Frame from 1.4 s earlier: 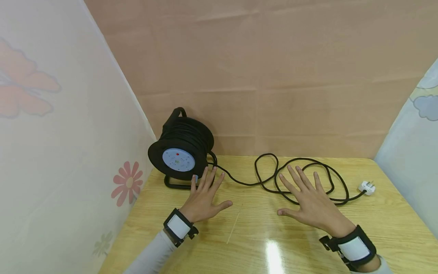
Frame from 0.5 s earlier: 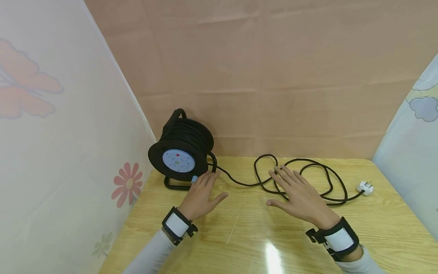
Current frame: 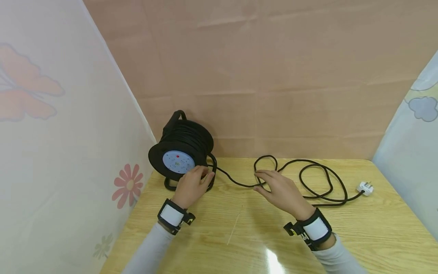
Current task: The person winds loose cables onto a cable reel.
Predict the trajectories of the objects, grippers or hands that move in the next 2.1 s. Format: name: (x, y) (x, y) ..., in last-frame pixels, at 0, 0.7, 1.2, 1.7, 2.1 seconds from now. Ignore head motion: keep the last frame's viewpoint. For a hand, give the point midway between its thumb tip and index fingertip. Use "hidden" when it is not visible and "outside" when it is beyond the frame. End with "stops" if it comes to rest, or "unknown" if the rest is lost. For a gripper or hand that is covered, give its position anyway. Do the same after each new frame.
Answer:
left hand: (214, 175) (196, 153) (177, 143) (167, 134) (166, 129)
right hand: (258, 183) (235, 181) (224, 176) (215, 170) (211, 168)

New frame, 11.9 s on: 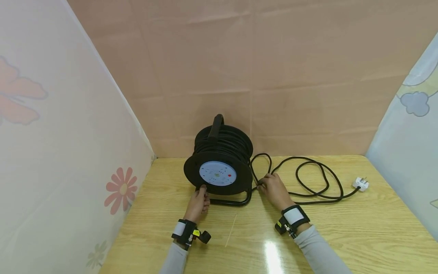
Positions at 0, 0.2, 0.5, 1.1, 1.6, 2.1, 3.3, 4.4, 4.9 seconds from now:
left hand: (208, 193) (205, 192) (201, 189) (197, 189) (195, 187) (194, 185) (194, 178) (195, 175) (196, 174)
right hand: (262, 188) (262, 188) (262, 188) (262, 188) (263, 188) (265, 184) (264, 181) (267, 172) (263, 178)

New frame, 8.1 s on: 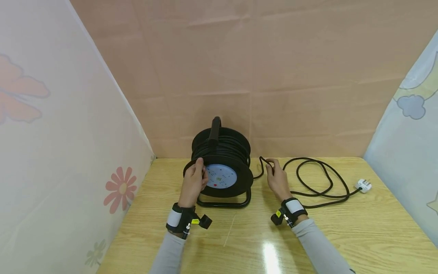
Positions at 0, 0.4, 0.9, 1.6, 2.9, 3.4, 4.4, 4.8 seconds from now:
left hand: (205, 167) (208, 167) (213, 167) (221, 166) (231, 169) (235, 169) (247, 174) (251, 177)
right hand: (272, 163) (271, 164) (271, 165) (270, 168) (267, 169) (268, 171) (266, 177) (265, 182)

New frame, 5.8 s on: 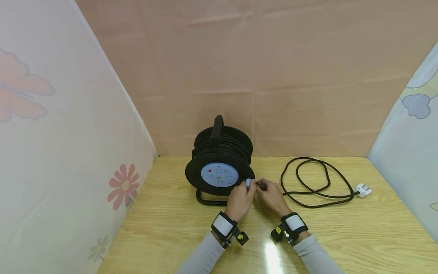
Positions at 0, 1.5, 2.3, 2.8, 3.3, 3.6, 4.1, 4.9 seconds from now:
left hand: (257, 188) (249, 198) (245, 200) (242, 201) (236, 202) (233, 202) (229, 203) (223, 202)
right hand: (259, 187) (268, 190) (284, 184) (285, 184) (288, 182) (289, 180) (289, 177) (287, 173)

